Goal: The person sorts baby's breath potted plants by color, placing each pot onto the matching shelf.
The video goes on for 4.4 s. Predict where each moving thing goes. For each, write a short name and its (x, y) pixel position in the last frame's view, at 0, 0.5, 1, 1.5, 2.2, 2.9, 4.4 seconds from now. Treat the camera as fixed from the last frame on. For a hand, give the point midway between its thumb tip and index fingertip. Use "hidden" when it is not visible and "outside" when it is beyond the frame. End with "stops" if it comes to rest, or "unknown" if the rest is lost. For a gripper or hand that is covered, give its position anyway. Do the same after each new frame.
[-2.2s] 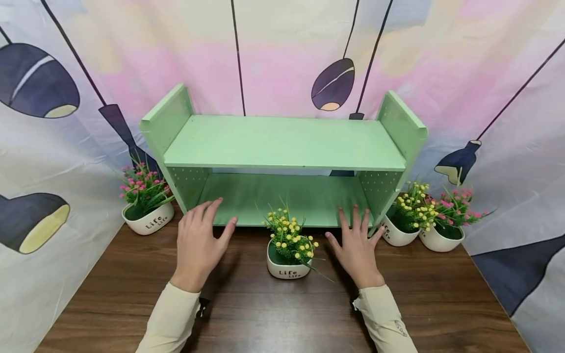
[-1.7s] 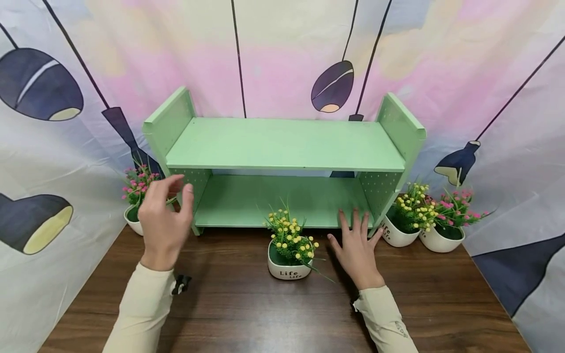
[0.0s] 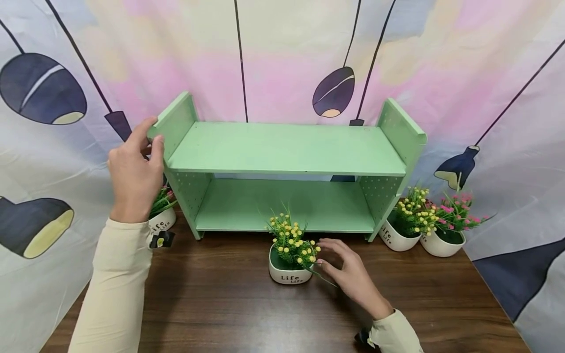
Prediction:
yellow flower plant in white pot: (291, 258) (291, 258) (291, 258) (291, 258) (294, 258) (298, 245) (279, 144)
right hand: (310, 254) (302, 270) (300, 272) (301, 275) (302, 274) (309, 261) (290, 172)

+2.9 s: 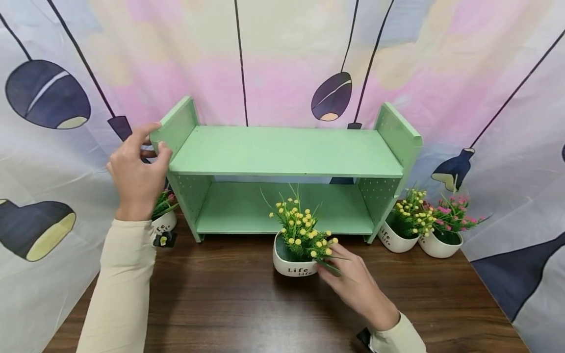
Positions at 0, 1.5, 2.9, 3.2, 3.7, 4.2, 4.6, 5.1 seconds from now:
yellow flower plant in white pot: (298, 246) (279, 146) (234, 124) (231, 127) stops
right hand: (309, 261) (290, 174) (242, 141) (239, 141) (234, 140) (236, 136) (275, 142) (346, 161)

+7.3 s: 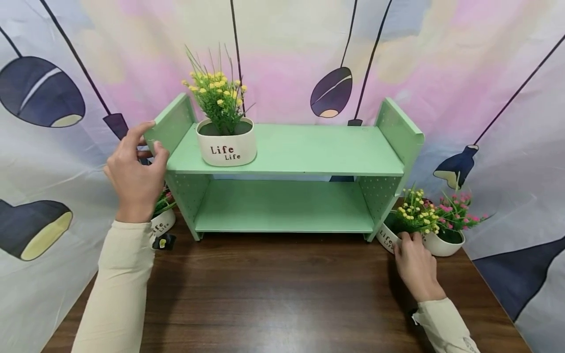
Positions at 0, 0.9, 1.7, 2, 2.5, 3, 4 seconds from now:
yellow flower plant in white pot: (406, 227) (408, 234) (404, 237) (403, 243) (386, 255) (376, 251) (379, 251)
right hand: (392, 242) (398, 254) (401, 256) (404, 265) (388, 275) (388, 273) (384, 277)

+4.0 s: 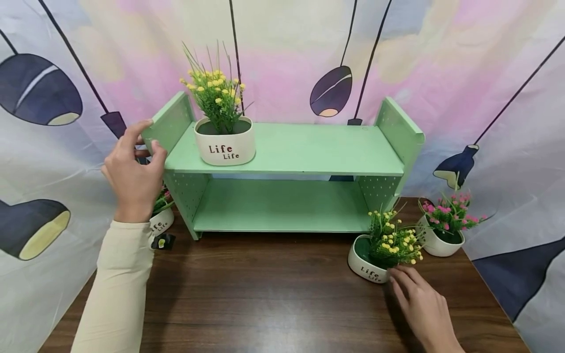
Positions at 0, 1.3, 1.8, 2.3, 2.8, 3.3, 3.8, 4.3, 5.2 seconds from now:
yellow flower plant in white pot: (380, 253) (380, 252) (375, 251) (351, 238) (312, 233) (297, 225) (310, 215) (331, 185) (354, 126)
right hand: (384, 277) (370, 272) (366, 271) (345, 261) (308, 257) (292, 250) (302, 241) (326, 213) (353, 147)

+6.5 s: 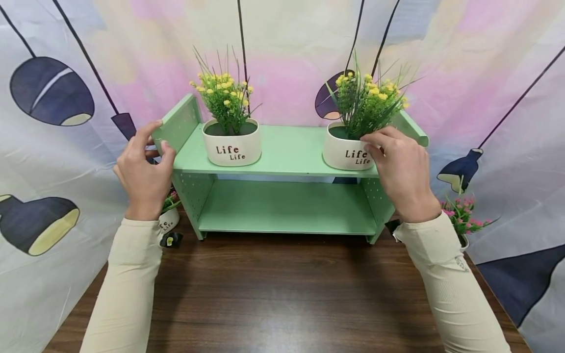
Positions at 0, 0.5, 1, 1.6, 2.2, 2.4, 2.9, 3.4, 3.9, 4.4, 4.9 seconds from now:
pink flower plant in white pot: (461, 223) (461, 223) (461, 223) (461, 223) (461, 223) (461, 223) (461, 223) (449, 232) (426, 232) stops
right hand: (357, 142) (359, 141) (384, 147) (430, 183) (423, 232) (418, 241) (427, 251) (432, 255) (426, 252) (416, 248) (413, 250)

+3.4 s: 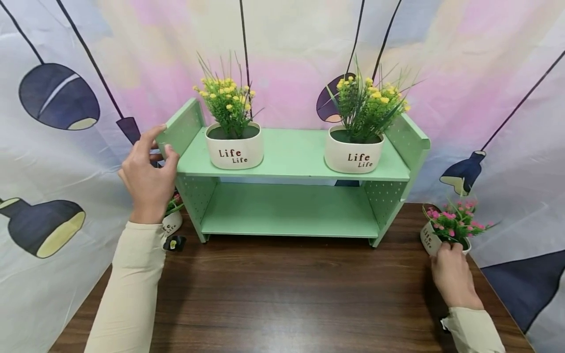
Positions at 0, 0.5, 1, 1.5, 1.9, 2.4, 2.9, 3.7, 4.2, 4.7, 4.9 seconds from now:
pink flower plant in white pot: (449, 233) (427, 234) (425, 231) (425, 232) (422, 231) (424, 234) (432, 240) (407, 249) (374, 234) (351, 221) (348, 216)
right hand: (434, 257) (428, 254) (418, 250) (415, 252) (419, 249) (420, 248) (431, 259) (416, 274) (384, 258) (362, 239) (356, 234)

